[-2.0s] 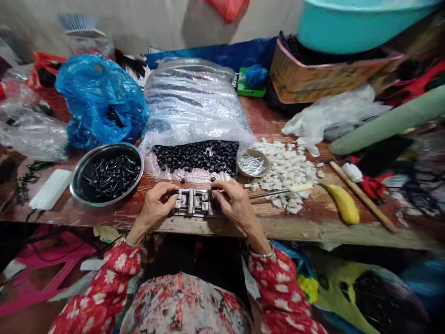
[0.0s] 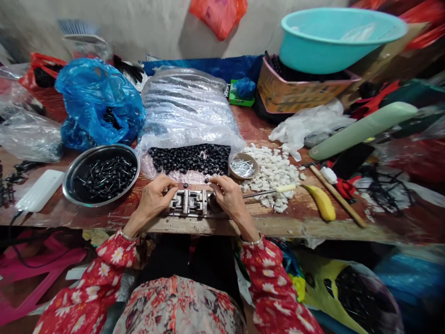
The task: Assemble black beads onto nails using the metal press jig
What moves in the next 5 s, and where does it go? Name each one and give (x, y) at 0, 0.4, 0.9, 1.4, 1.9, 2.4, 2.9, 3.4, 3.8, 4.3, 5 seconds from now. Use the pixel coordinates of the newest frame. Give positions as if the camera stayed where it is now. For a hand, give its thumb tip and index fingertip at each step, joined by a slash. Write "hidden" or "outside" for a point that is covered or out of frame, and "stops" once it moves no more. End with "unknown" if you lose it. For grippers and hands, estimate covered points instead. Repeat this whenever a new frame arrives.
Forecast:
left hand: (176, 187)/(176, 190) (185, 184)/(187, 185) (175, 194)/(180, 194) (176, 196)/(180, 193) (177, 203)/(179, 192) (176, 206)/(179, 193) (178, 206)/(180, 192) (179, 206)/(179, 193) (176, 203)/(179, 193) stops
right hand: (211, 184)/(207, 185) (206, 179)/(204, 182) (195, 190)/(197, 193) (192, 194)/(196, 197) (197, 194)/(197, 198) (197, 195)/(198, 200) (197, 196)/(195, 198) (198, 196)/(194, 196) (196, 196)/(195, 200) (213, 193)/(208, 193) (240, 167)/(238, 171)

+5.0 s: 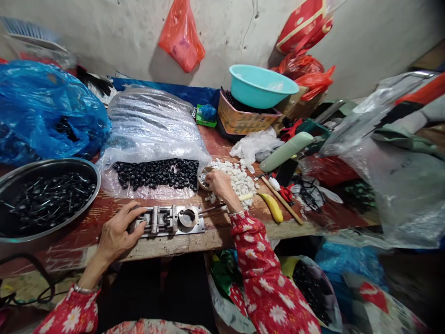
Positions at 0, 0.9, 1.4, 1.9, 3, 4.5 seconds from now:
metal press lever with cream handle: (225, 204) (225, 204) (225, 204) (225, 204) (229, 205) (215, 264)
left hand: (142, 221)/(145, 210) (165, 225)/(164, 213) (147, 233)/(153, 231) (146, 224)/(151, 226) (148, 226)/(150, 223) (145, 229)/(143, 208)
right hand: (209, 181)/(207, 185) (190, 194)/(189, 198) (176, 219)/(171, 223) (165, 211)/(164, 215) (220, 203)/(223, 201) (213, 267)/(216, 286)

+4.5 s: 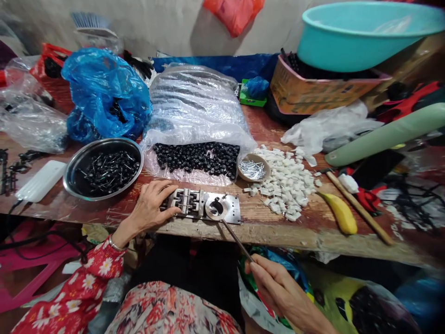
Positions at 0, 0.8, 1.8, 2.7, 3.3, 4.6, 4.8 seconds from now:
metal press lever with cream handle: (249, 257) (251, 256) (240, 264) (238, 262) (242, 262) (251, 263) (251, 263)
left hand: (179, 208)/(177, 188) (177, 199)/(182, 193) (185, 216)/(183, 185) (178, 206)/(179, 203) (192, 206)/(193, 204) stops
right hand: (248, 260)/(248, 278) (251, 260)/(256, 279) (234, 267)/(235, 286) (235, 264)/(233, 281) (240, 264)/(235, 281) (245, 260)/(242, 274) (245, 259)/(242, 274)

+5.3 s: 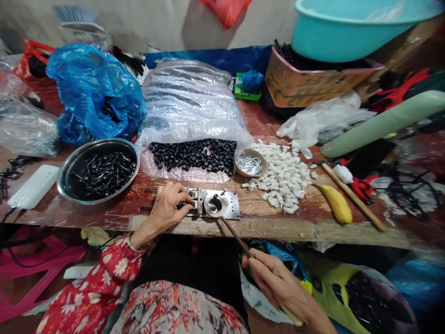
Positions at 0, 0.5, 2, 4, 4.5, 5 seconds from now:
metal press lever with cream handle: (251, 257) (251, 258) (240, 260) hidden hidden hidden
left hand: (190, 205)/(191, 204) (188, 194)/(190, 195) (173, 197)/(177, 190) (179, 208)/(182, 205) (179, 203)/(180, 200) (106, 159)/(106, 153)
right hand: (246, 256)/(242, 269) (245, 257)/(242, 270) (236, 262)/(232, 277) unknown

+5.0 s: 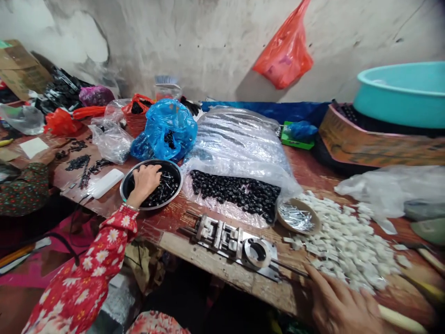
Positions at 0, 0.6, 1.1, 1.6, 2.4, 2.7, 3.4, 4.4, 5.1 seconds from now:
left hand: (159, 172)/(161, 168) (204, 197)/(203, 197) (207, 202)/(209, 200) (205, 223)/(213, 222) (208, 233)/(217, 229) (208, 233)/(214, 231) (209, 236)/(213, 234) (205, 233)/(209, 234) (206, 231)/(210, 229)

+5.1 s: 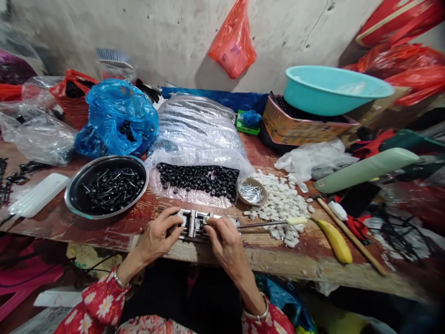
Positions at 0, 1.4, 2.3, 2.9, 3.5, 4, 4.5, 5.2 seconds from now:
left hand: (178, 225)/(181, 221) (179, 216)/(186, 213) (183, 214)/(187, 212) (183, 215)/(185, 212) (183, 218)/(184, 210) (183, 217)/(184, 210) (182, 218)/(184, 209) (208, 221)/(208, 217)
right hand: (209, 224)/(206, 224) (211, 211)/(209, 214) (204, 216)/(203, 219) (203, 216)/(203, 219) (256, 196)/(249, 195) (251, 190)/(246, 194) (258, 186)/(255, 188) (238, 206)/(236, 208)

